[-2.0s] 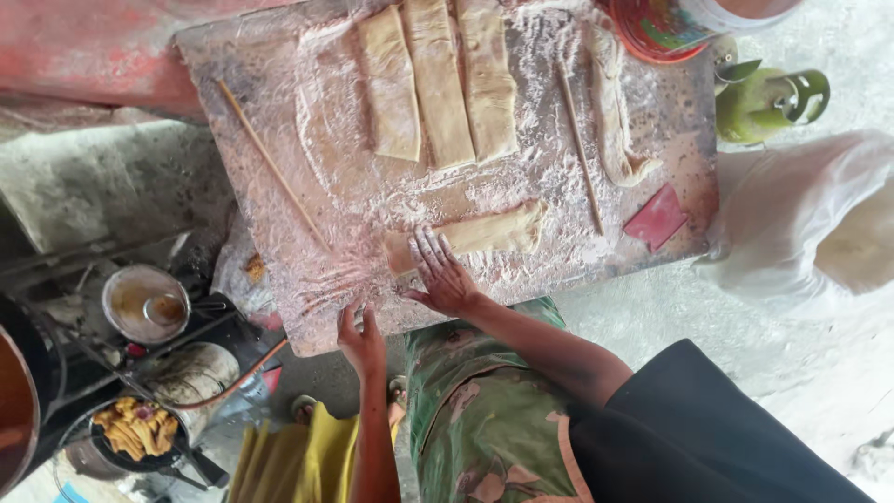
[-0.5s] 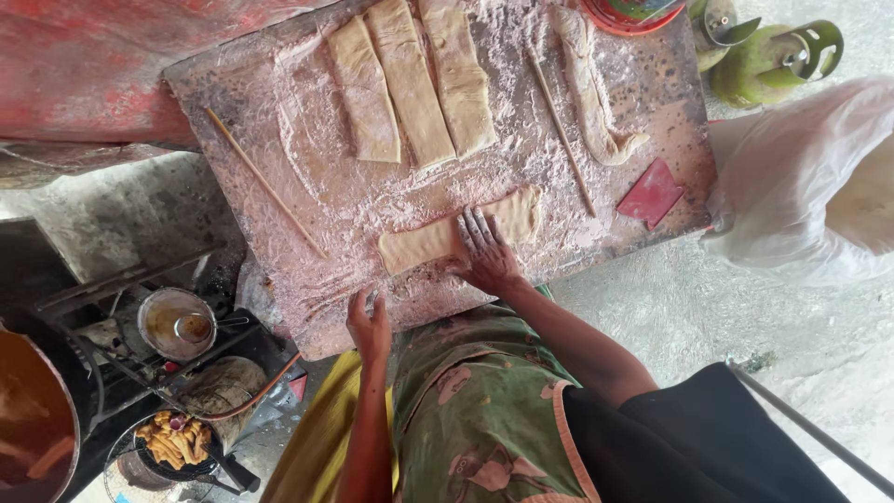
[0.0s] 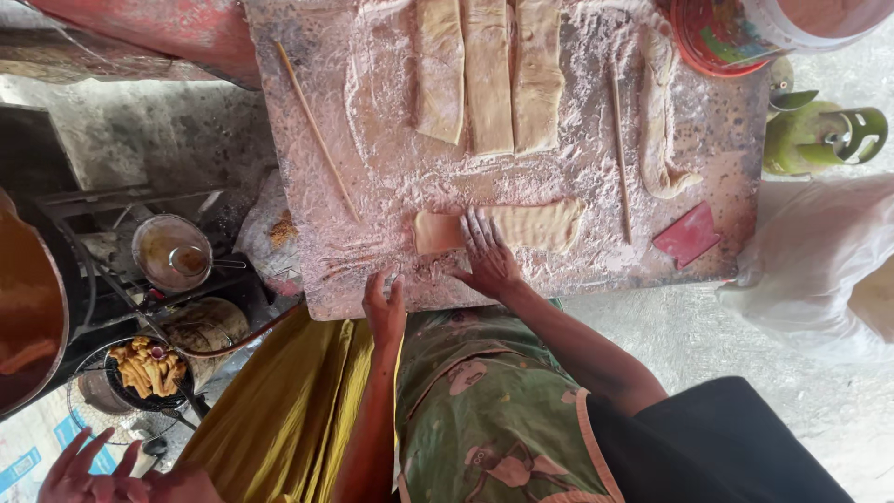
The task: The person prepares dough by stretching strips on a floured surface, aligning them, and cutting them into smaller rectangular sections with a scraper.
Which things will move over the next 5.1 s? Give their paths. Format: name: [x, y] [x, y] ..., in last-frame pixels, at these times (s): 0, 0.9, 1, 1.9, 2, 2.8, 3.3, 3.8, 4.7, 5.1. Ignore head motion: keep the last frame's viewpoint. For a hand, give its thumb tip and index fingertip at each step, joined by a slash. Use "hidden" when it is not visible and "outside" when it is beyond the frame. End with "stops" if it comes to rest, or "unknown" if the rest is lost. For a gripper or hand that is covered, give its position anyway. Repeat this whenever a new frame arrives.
red plastic dough scraper: [687, 235] [687, 235] [687, 235] [664, 276] [657, 261] [546, 289] [449, 316] [447, 306] [579, 245] [730, 327]
left hand: [397, 281]/[391, 270] [406, 276]/[397, 266] [404, 279]/[398, 268] [433, 308]/[427, 298] [453, 319]/[446, 310] [488, 351]/[478, 346] [484, 364]/[475, 359] [473, 360]/[465, 354] [484, 287]/[471, 284] [527, 275]/[535, 268]
right hand: [445, 274]/[465, 218] [433, 272]/[455, 218] [466, 262]/[497, 215] [635, 268]/[696, 259] [622, 265]/[684, 241] [564, 269]/[562, 255] [470, 286]/[467, 273] [475, 281]/[466, 263] [589, 235]/[597, 221] [681, 307]/[688, 298]

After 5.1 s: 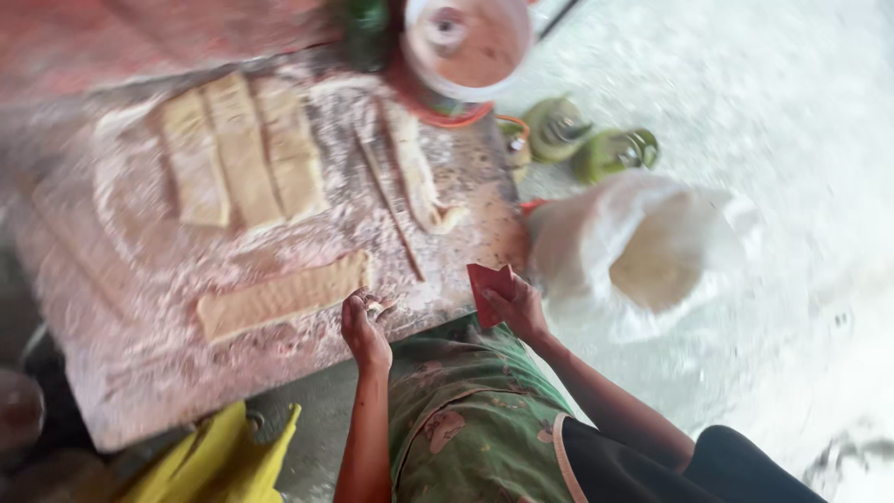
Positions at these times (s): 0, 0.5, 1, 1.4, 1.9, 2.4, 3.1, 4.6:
red plastic dough scraper: [489, 292] [565, 307] [510, 261] [432, 259] [320, 258] [271, 275] [271, 274] [299, 242]
small dough scrap: [374, 303] [695, 257] hidden hidden hidden hidden hidden hidden
left hand: [355, 300]/[366, 292] [693, 247]/[666, 227] [368, 301]/[366, 298] [363, 288]/[361, 283] [288, 333]/[285, 326] [202, 306]/[202, 300] [191, 308]/[192, 302] [188, 304]/[189, 299]
right hand: [488, 294]/[496, 286] [575, 325]/[584, 302] [509, 261]/[511, 253] [428, 258]/[434, 251] [320, 265]/[327, 258] [264, 275]/[281, 269] [266, 277]/[285, 270] [295, 243]/[306, 242]

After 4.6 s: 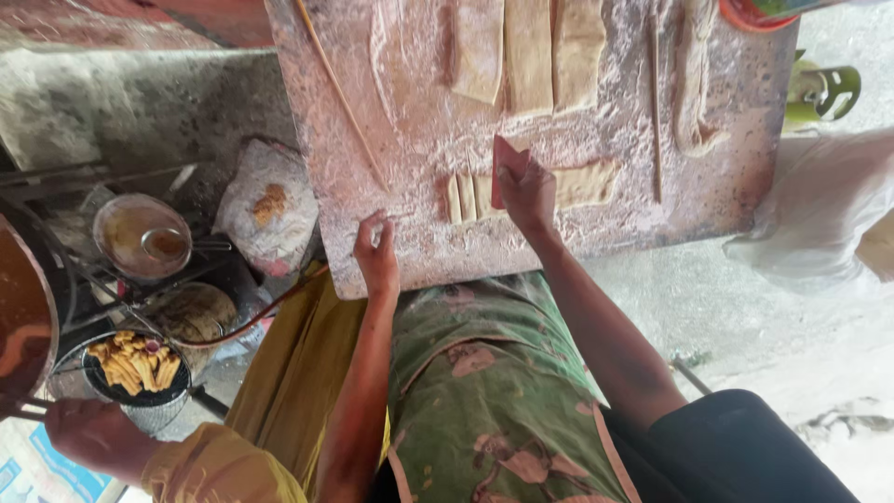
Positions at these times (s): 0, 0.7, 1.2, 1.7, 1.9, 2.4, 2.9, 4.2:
red plastic dough scraper: [506, 168] [501, 168] [509, 183] [535, 183] [527, 179] [551, 176] [539, 163] [567, 184]
left hand: [388, 222]/[385, 214] [388, 220]/[384, 211] [391, 219]/[388, 213] [399, 220]/[395, 211] [399, 221]/[395, 212] [401, 221]/[396, 212] [401, 221]/[397, 211] [415, 220]/[412, 211]
right hand: [503, 169]/[510, 169] [509, 168]/[515, 160] [515, 185]/[523, 175] [537, 179]/[550, 175] [529, 181]/[538, 173] [552, 173]/[566, 167] [549, 153]/[556, 142] [570, 184]/[576, 177]

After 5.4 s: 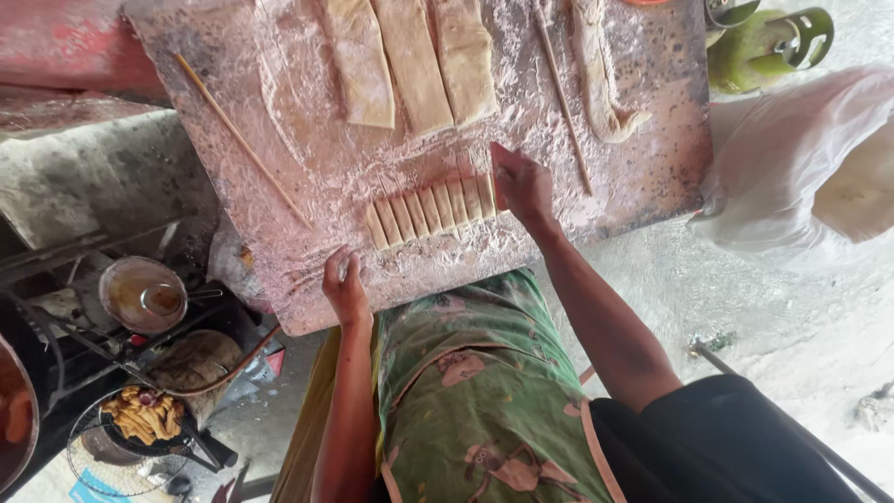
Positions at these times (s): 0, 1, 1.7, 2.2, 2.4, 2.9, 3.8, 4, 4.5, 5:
red plastic dough scraper: [500, 170] [544, 160] [534, 152] [533, 172] [528, 172] [589, 146] [630, 183] stops
small dough end piece: hidden hidden hidden hidden hidden [370, 242] [658, 178] [890, 225] hidden hidden
left hand: [352, 253]/[346, 244] [357, 253]/[352, 244] [358, 250]/[353, 240] [360, 250]/[354, 241] [361, 252]/[355, 243] [382, 240]/[378, 231] [659, 177]/[656, 171] [862, 217]/[880, 206] [537, 255]/[536, 243] [455, 287]/[448, 281]
right hand: [506, 158]/[517, 145] [540, 161]/[546, 156] [535, 143]/[546, 131] [530, 168]/[543, 161] [528, 169]/[540, 156] [593, 143]/[599, 142] [683, 212]/[667, 208] [724, 243]/[719, 230] [616, 213]/[607, 208] [463, 168]/[461, 163]

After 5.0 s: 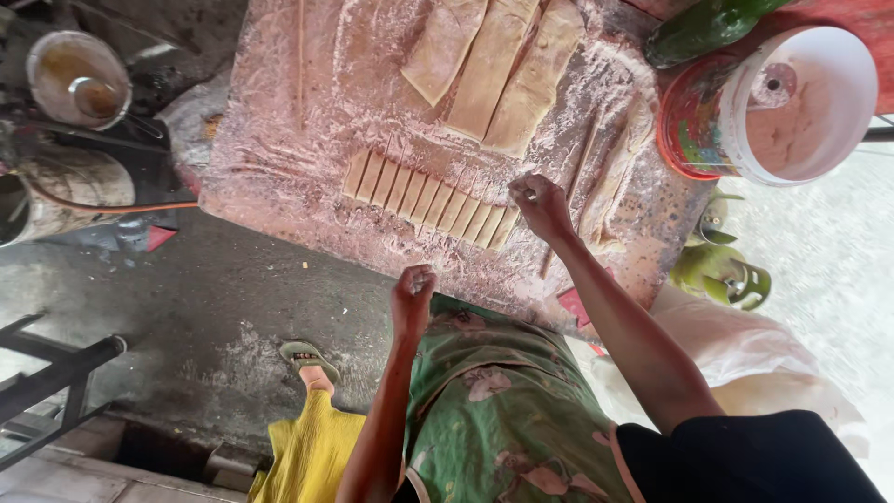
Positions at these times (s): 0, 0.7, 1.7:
small rectangular dough piece: [398, 189] [398, 189] [547, 241]
left hand: [433, 279]/[429, 270] [397, 242]/[393, 235] [542, 252]/[534, 250]
right hand: [514, 195]/[513, 190] [447, 194]/[451, 186] [553, 243]/[556, 236]

